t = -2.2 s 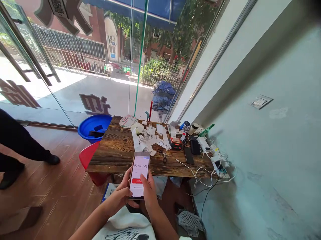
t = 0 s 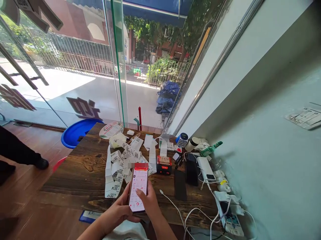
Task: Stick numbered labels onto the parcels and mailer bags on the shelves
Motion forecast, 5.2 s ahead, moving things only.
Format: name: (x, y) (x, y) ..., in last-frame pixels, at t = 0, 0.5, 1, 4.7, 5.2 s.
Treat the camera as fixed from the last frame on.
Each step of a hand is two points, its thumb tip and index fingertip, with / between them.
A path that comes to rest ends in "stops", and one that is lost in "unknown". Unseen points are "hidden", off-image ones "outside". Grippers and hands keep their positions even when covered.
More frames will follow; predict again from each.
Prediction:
smartphone: (139, 188) (167, 181) (168, 179) hidden hidden
right hand: (136, 190)/(140, 178) (159, 184)/(167, 183) (163, 180)/(172, 179) unknown

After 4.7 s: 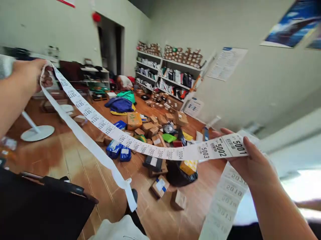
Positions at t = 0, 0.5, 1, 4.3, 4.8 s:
long strip of numbered labels: (131, 143) (100, 101) (90, 85) (176, 87) (182, 89)
right hand: (240, 133)/(221, 129) (169, 101)/(163, 99) (149, 90)/(148, 86) (187, 87)/(187, 88) (193, 89)/(193, 90)

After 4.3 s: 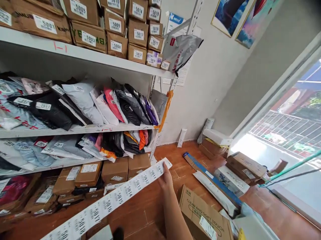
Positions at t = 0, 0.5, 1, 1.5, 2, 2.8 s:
long strip of numbered labels: (111, 202) (131, 153) (139, 140) (147, 144) (132, 152) hidden
right hand: (162, 160)/(161, 160) (161, 136)/(163, 136) (147, 128)/(146, 128) (145, 138)/(145, 140) (116, 146)/(112, 145) (104, 147)/(99, 145)

